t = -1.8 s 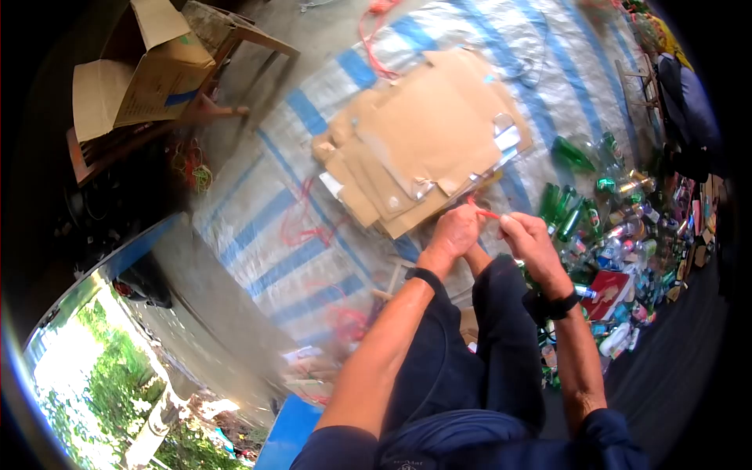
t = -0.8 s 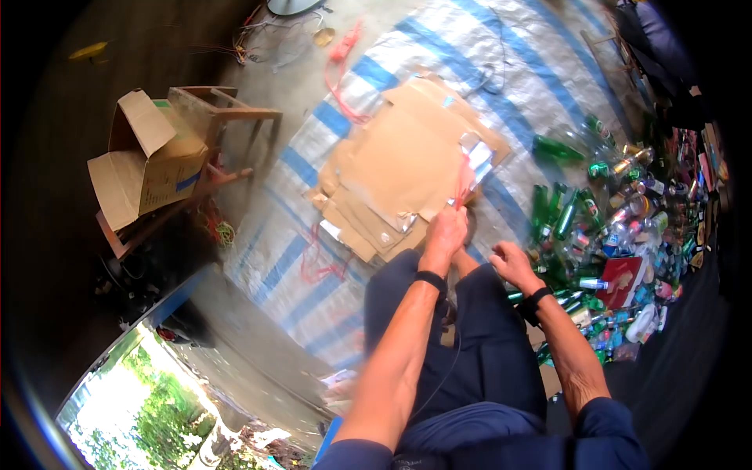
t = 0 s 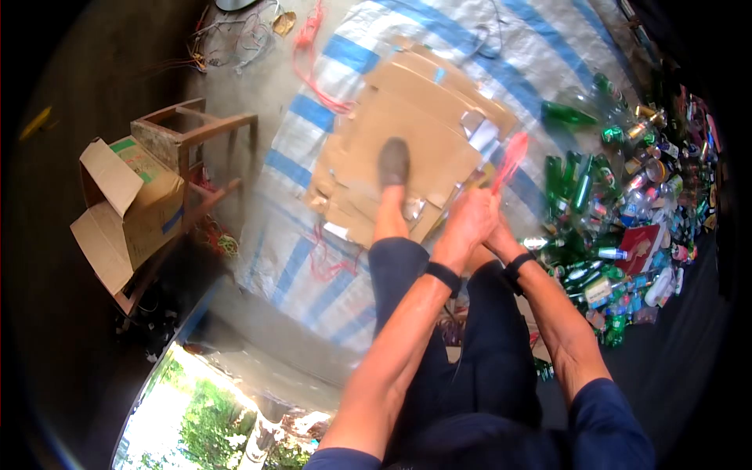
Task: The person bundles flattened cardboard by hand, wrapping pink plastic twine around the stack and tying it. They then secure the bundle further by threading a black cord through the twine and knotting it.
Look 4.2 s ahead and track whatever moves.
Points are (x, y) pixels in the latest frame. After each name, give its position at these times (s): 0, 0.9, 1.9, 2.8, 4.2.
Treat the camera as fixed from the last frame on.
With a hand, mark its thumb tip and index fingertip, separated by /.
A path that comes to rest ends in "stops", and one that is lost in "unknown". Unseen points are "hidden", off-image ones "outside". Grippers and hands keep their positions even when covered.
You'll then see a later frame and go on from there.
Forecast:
pink plastic twine: (509, 162) (453, 144) (491, 163) (484, 189) (354, 78)
left hand: (497, 193)/(491, 201) (391, 148)/(394, 146) (326, 108)/(318, 108) (333, 94)/(334, 97) (328, 94)/(330, 99)
right hand: (468, 216)/(473, 194) (454, 183)/(456, 206) (487, 200)/(486, 226) (510, 229)/(511, 234) (472, 203)/(483, 202)

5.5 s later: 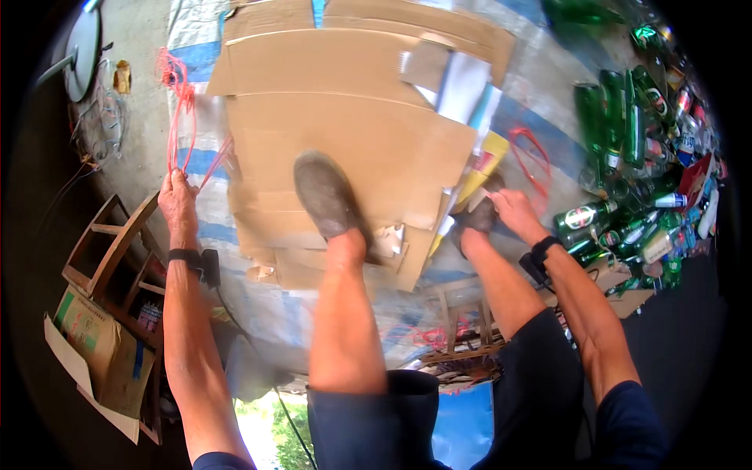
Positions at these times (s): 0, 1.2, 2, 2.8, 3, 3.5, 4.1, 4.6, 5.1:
pink plastic twine: (182, 123) (224, 136) (326, 162) (381, 168) (381, 174) (359, 157) (321, 146) (341, 142) (350, 148)
left hand: (175, 166)/(186, 171) (249, 180)/(258, 184) (343, 201)/(335, 207) (370, 204)/(373, 195) (376, 215)/(374, 196) (371, 195)/(381, 178) (371, 176)/(378, 163) (369, 171)/(368, 182) (357, 170)/(351, 180)
right hand: (494, 192)/(498, 202) (478, 217)/(485, 222) (471, 269)/(477, 268) (392, 304)/(370, 291) (317, 294)/(310, 286) (208, 298)/(199, 286) (358, 155)/(325, 137) (393, 180)/(397, 179) (372, 211)/(373, 237)

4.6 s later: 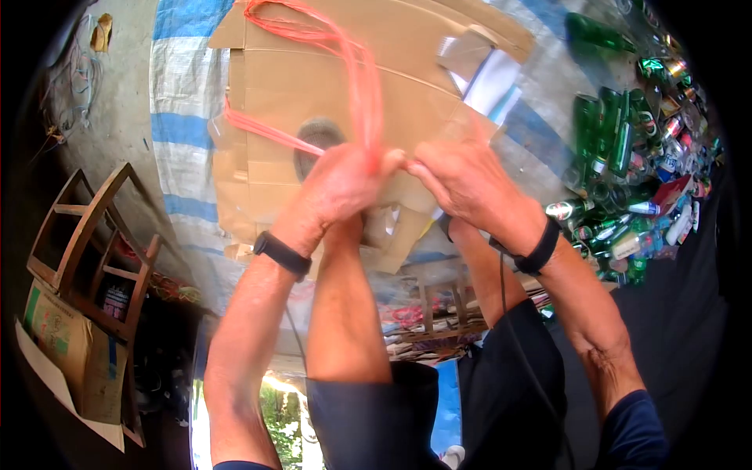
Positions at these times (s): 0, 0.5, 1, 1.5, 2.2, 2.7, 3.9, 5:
pink plastic twine: (367, 117) (373, 125) (372, 131) (368, 136) (363, 138) (356, 132) (356, 140) (358, 125)
left hand: (393, 152)/(385, 162) (374, 148)/(362, 158) (374, 166)/(355, 164) (366, 164)/(380, 156) (376, 169)/(370, 160) (374, 167)/(372, 158) (291, 88)/(299, 122) (294, 76)/(298, 111)
right hand: (424, 165)/(427, 164) (399, 195)/(396, 221) (406, 202)/(410, 182) (386, 150)/(395, 165) (377, 152)/(372, 167) (396, 129)/(385, 126) (398, 128)/(390, 131) (401, 112)/(399, 114)

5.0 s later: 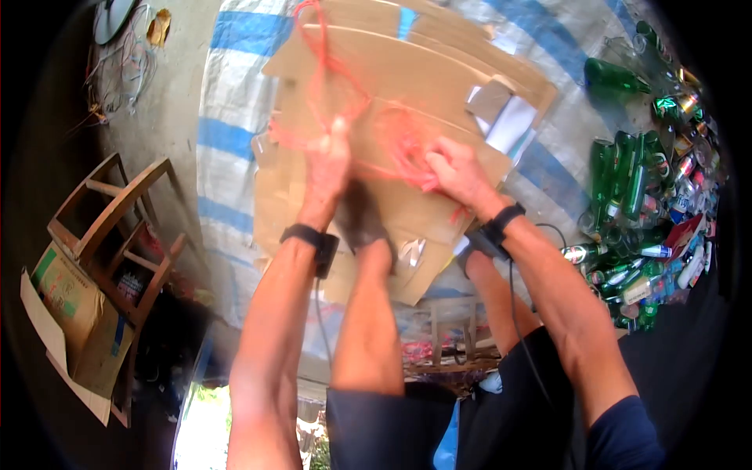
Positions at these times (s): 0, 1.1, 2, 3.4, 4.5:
pink plastic twine: (394, 159) (393, 179) (379, 172) (362, 169) (354, 166)
left hand: (342, 107)/(341, 139) (317, 125)/(322, 160) (315, 111)/(319, 148) (322, 165)/(314, 151) (313, 151)/(319, 153)
right hand: (432, 150)/(430, 152) (450, 161)/(448, 169) (410, 195)/(413, 186) (410, 192)/(413, 204) (410, 191)/(413, 205)

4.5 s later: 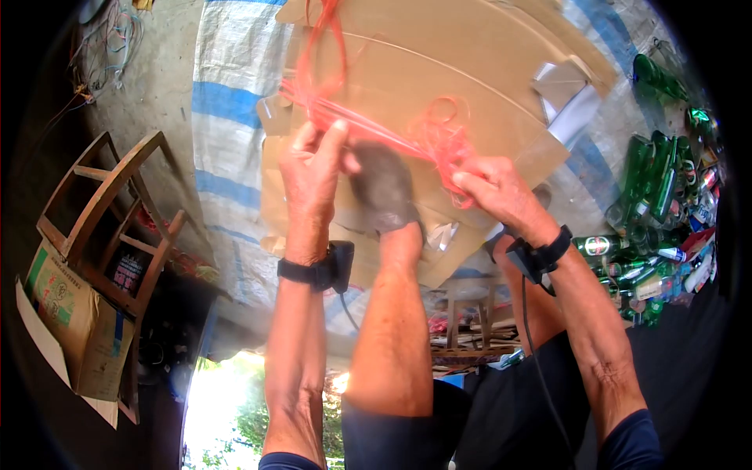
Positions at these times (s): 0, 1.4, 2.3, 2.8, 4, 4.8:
left hand: (342, 118)/(349, 120) (368, 119)/(369, 114) (375, 134)/(357, 130) (362, 131)/(358, 125) (354, 132)/(365, 121) (347, 140)/(358, 124)

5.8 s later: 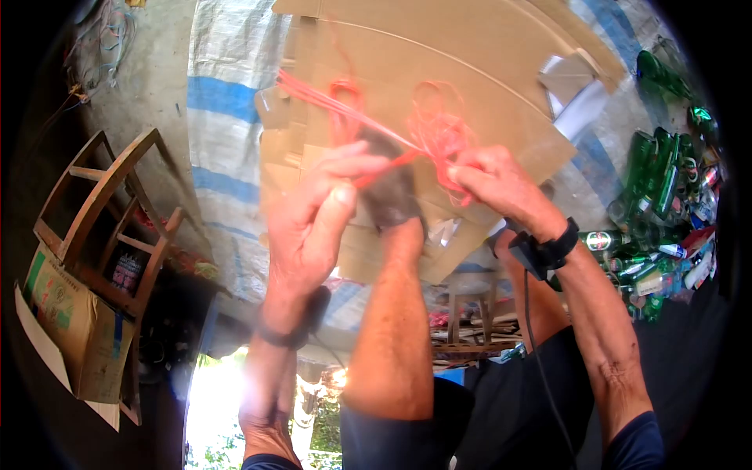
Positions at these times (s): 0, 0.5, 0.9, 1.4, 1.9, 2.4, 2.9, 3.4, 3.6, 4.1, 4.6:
pink plastic twine: (411, 147) (414, 153) (418, 142) (419, 111) (399, 65) (416, 59) (408, 32) (423, 125) (310, 101) (369, 85) (394, 99)
left hand: (351, 185)/(361, 194) (317, 112)/(315, 139) (301, 108)/(311, 136) (336, 90)/(326, 118) (285, 84)/(266, 78) (412, 134)/(414, 141) (427, 145)/(427, 144) (416, 143)/(418, 141) (416, 136)/(421, 134) (414, 129)/(416, 142) (410, 123)/(410, 149)
right hand: (455, 170)/(458, 185) (493, 122)/(486, 137) (521, 94)/(506, 122) (410, 152)/(398, 115) (417, 106)/(411, 116) (436, 82)/(425, 86) (408, 45)/(394, 66) (266, 206)/(271, 182) (356, 121)/(349, 91) (452, 127)/(468, 126) (518, 189)/(527, 194)

